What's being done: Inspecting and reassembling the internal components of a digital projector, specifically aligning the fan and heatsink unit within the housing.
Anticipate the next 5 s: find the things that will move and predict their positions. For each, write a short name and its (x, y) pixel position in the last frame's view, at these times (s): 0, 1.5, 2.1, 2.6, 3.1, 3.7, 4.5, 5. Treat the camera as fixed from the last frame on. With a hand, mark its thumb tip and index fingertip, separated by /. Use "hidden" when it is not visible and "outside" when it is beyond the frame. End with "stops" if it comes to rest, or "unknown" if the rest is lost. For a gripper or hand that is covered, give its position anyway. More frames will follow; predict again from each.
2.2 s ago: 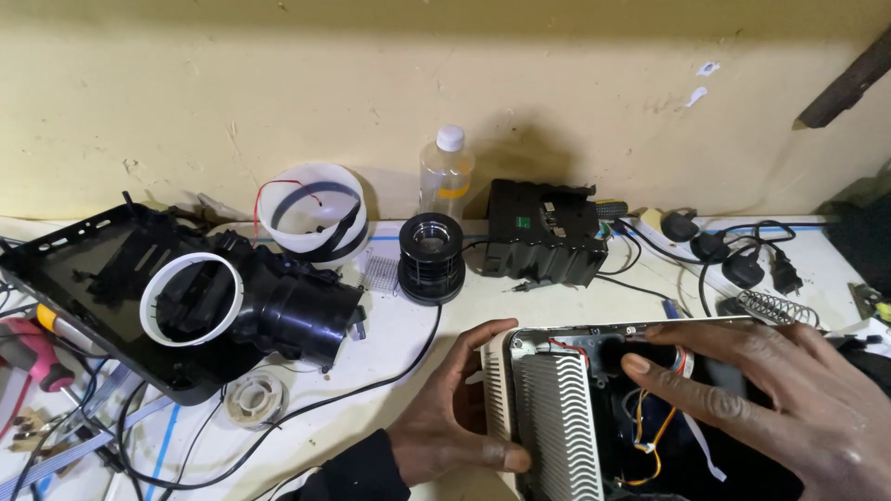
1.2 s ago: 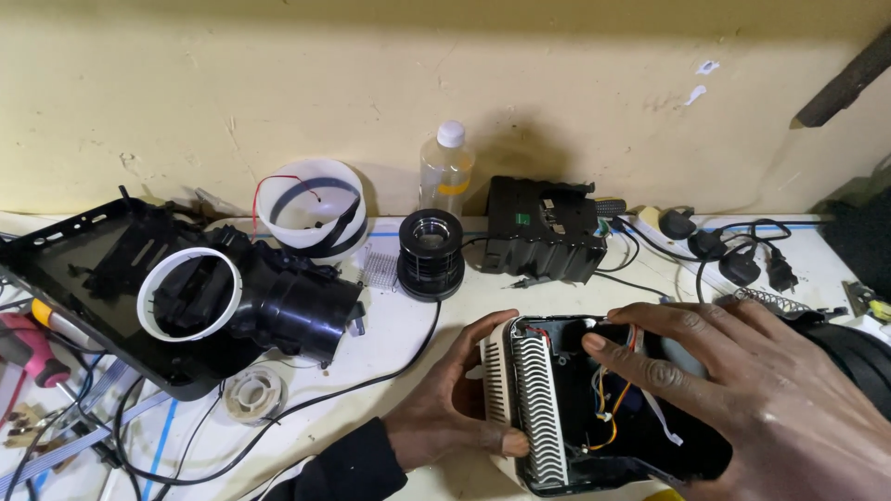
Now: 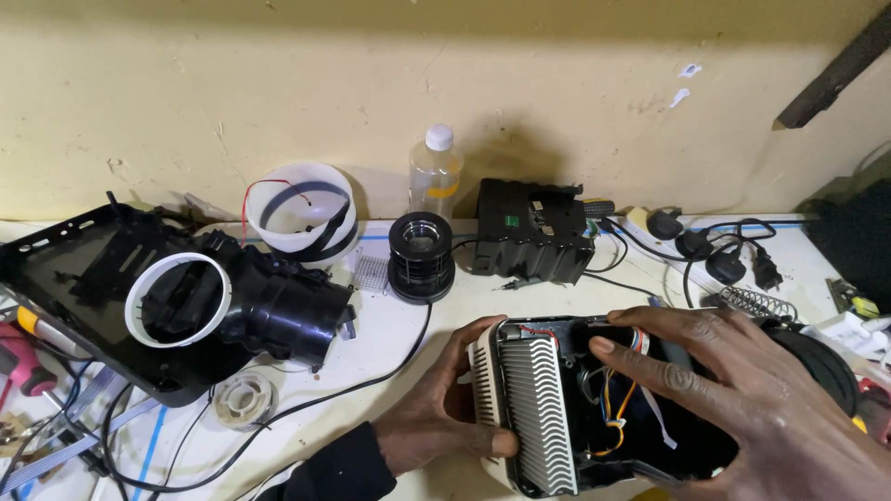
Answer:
white projector housing: (606, 411) (530, 393) (578, 411) (561, 394) (607, 414) (535, 407) (447, 356) (470, 353)
black projector optical assembly with heatsink: (657, 408) (626, 390) (662, 420) (671, 417) (683, 424) (630, 397) (587, 347) (549, 385)
left hand: (506, 440)/(503, 319) (538, 500)/(482, 362) outside outside/(614, 496) outside (521, 396)/(537, 329) (414, 344)/(466, 276) (388, 425)/(459, 320)
right hand: (631, 478)/(595, 343) outside/(564, 479) outside/(609, 482) outside/(719, 446) outside/(674, 448) (629, 492)/(691, 390) (557, 468)/(649, 318) (662, 438)/(649, 352)

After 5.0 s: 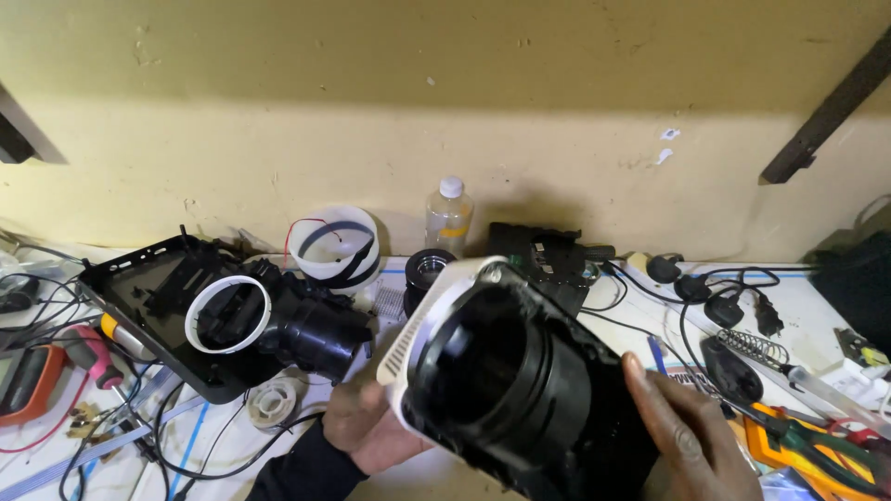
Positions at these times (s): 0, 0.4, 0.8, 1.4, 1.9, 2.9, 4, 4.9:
white projector housing: (466, 362) (529, 384) (526, 386) (529, 389) (527, 389) (555, 333) (558, 345) (541, 431)
black projector optical assembly with heatsink: (536, 397) (514, 447) (493, 447) (505, 443) (500, 453) (533, 424) (534, 438) (539, 403)
left hand: (394, 416)/(459, 336) (383, 377)/(436, 334) (418, 366)/(437, 339) (420, 368)/(435, 356) (404, 333)/(441, 351) (571, 343)/(561, 311) (578, 345)/(564, 314) (456, 328)/(481, 325)
right hand: (635, 449)/(620, 369) (569, 458)/(564, 438) (552, 449)/(536, 407) (549, 485)/(535, 395) (566, 452)/(538, 414) (583, 454)/(566, 374) (589, 466)/(580, 387) (599, 460)/(577, 324)

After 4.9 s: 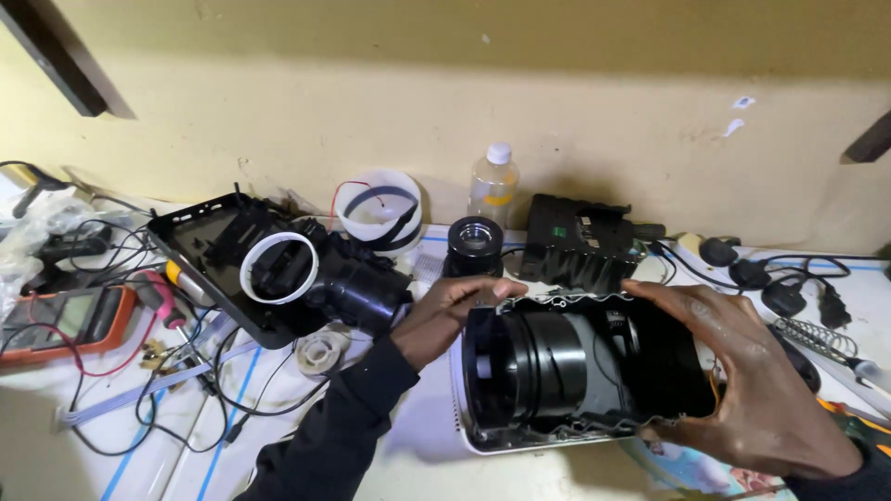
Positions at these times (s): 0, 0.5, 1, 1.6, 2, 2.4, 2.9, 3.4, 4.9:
white projector housing: (585, 390) (573, 370) (583, 395) (610, 393) stops
black projector optical assembly with heatsink: (585, 362) (581, 337) (602, 349) (601, 350) (607, 351) (611, 354) (605, 351) (606, 346) (598, 343)
left hand: (506, 282)/(528, 284) (558, 421)/(532, 237) (601, 408)/(624, 260) (600, 408)/(594, 271) (602, 405)/(597, 272) (599, 407)/(596, 272) (600, 405)/(607, 270) (600, 398)/(600, 285) (584, 402)/(602, 269)
right hand: (642, 422)/(631, 285) (627, 398)/(607, 259) (645, 412)/(624, 268) (766, 364)/(731, 312) (760, 371)/(725, 320) (808, 371)/(763, 319) (673, 414)/(681, 393) (665, 403)/(676, 401) (668, 399)/(675, 398)

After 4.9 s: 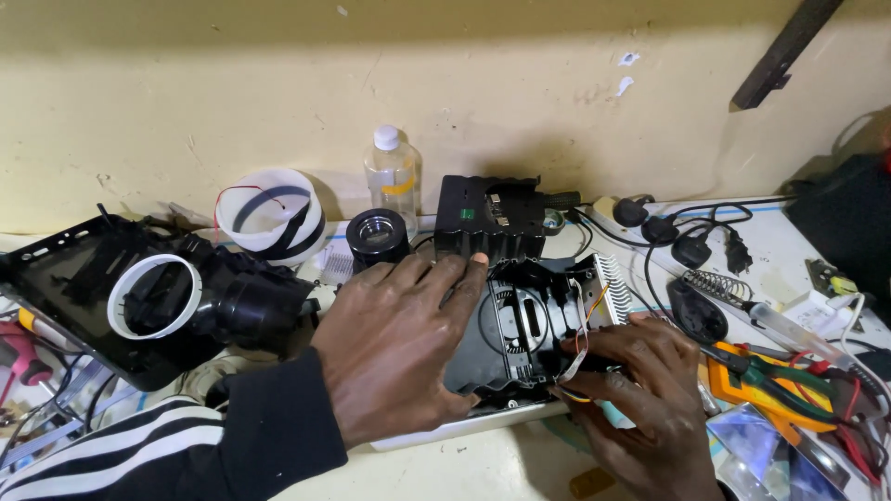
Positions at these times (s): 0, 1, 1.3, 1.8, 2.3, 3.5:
white projector housing: (501, 383) (516, 373) (516, 377) (493, 380) (495, 377) (490, 369)
black projector optical assembly with heatsink: (487, 337) (503, 341) (506, 345) (494, 362) (495, 364) (463, 364)
left hand: (483, 401)/(482, 258) (492, 414)/(486, 268) (495, 417)/(490, 271) (499, 433)/(478, 302) (488, 432)/(478, 301) (369, 378)/(364, 334)
right hand: (561, 384)/(565, 384) (616, 406)/(658, 327) (613, 409)/(647, 339) (609, 411)/(634, 333) (608, 405)/(634, 331) (463, 422)/(442, 405)

